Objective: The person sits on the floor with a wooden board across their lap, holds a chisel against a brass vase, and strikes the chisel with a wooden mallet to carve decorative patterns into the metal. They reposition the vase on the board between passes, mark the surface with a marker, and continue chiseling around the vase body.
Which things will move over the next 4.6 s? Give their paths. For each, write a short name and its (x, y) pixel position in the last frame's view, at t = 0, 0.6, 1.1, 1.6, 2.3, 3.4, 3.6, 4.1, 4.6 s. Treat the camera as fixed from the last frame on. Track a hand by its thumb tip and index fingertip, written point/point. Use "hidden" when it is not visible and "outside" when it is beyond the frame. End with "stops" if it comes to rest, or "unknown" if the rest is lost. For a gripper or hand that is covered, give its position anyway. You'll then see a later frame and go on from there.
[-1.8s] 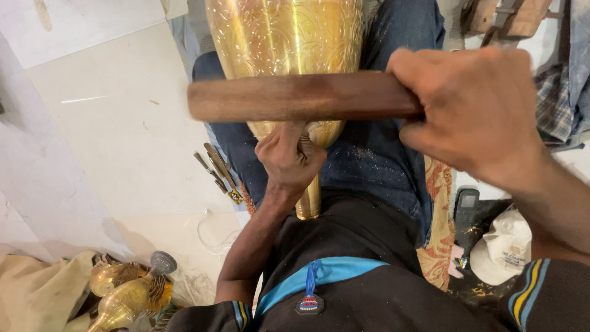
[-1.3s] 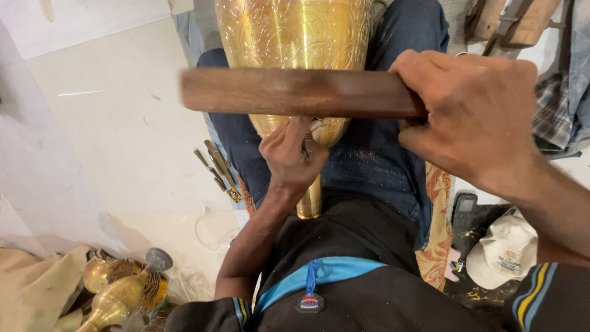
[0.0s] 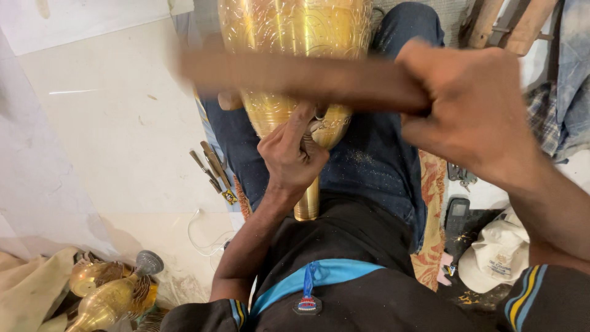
wooden mallet stick: (312, 78) (300, 54) (300, 50) (296, 62) (301, 82) (305, 91) (310, 107) (315, 94) (301, 85)
left hand: (306, 142)/(306, 95) (306, 141)/(307, 92) (301, 134)/(301, 91) (303, 136)/(298, 93) (308, 137)/(301, 101) (301, 128)/(303, 96) (305, 137)/(307, 108) (301, 132)/(303, 92) (305, 132)/(306, 97)
right hand: (402, 113)/(413, 82) (397, 103)/(406, 72) (405, 104)/(408, 71) (411, 109)/(402, 70) (403, 112)/(414, 79) (404, 102)/(404, 80) (409, 111)/(407, 86) (414, 106)/(418, 84) (397, 105)/(402, 80)

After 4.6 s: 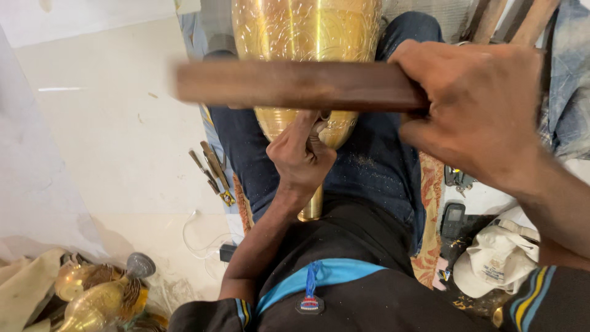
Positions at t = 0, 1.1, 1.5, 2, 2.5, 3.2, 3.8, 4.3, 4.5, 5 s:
wooden mallet stick: (312, 85) (383, 91) (361, 83) (342, 106) (331, 94) (328, 79) (329, 87) (326, 72) (346, 60) (332, 81)
small metal chisel: (322, 119) (310, 116) (317, 119) hidden hidden (320, 117) (322, 121) (326, 113) stops
left hand: (310, 134)/(314, 98) (317, 122)/(311, 99) (313, 123)/(310, 102) (303, 130)/(310, 112) (310, 126)/(311, 103) (309, 132)/(310, 98) (309, 129)/(312, 102) (311, 132)/(312, 96) (311, 122)/(310, 96) (307, 127)/(312, 98)
right hand: (405, 108)/(412, 83) (400, 151)/(420, 112) (431, 136)/(429, 88) (434, 137)/(385, 88) (440, 127)/(399, 83) (424, 123)/(396, 71) (429, 125)/(397, 81) (417, 125)/(395, 60) (409, 115)/(377, 53) (423, 117)/(383, 65)

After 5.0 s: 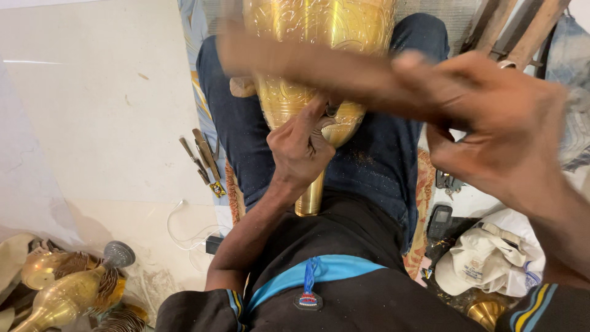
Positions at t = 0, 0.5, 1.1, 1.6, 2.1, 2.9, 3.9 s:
wooden mallet stick: (346, 76) (343, 89) (319, 63) (325, 92) (322, 88) (313, 76) (315, 70)
small metal chisel: (330, 111) (326, 118) (317, 112) hidden hidden (318, 117) (321, 112)
left hand: (311, 122)/(319, 92) (313, 124)/(321, 94) (311, 118)/(311, 92) (301, 128)/(298, 89) (301, 124)/(304, 92) (305, 124)/(309, 93) (306, 127)/(307, 89)
right hand: (432, 120)/(402, 63) (442, 125)/(402, 84) (428, 106)/(396, 59) (421, 114)/(376, 83) (418, 107)/(372, 82) (404, 92)/(366, 59) (417, 98)/(381, 51)

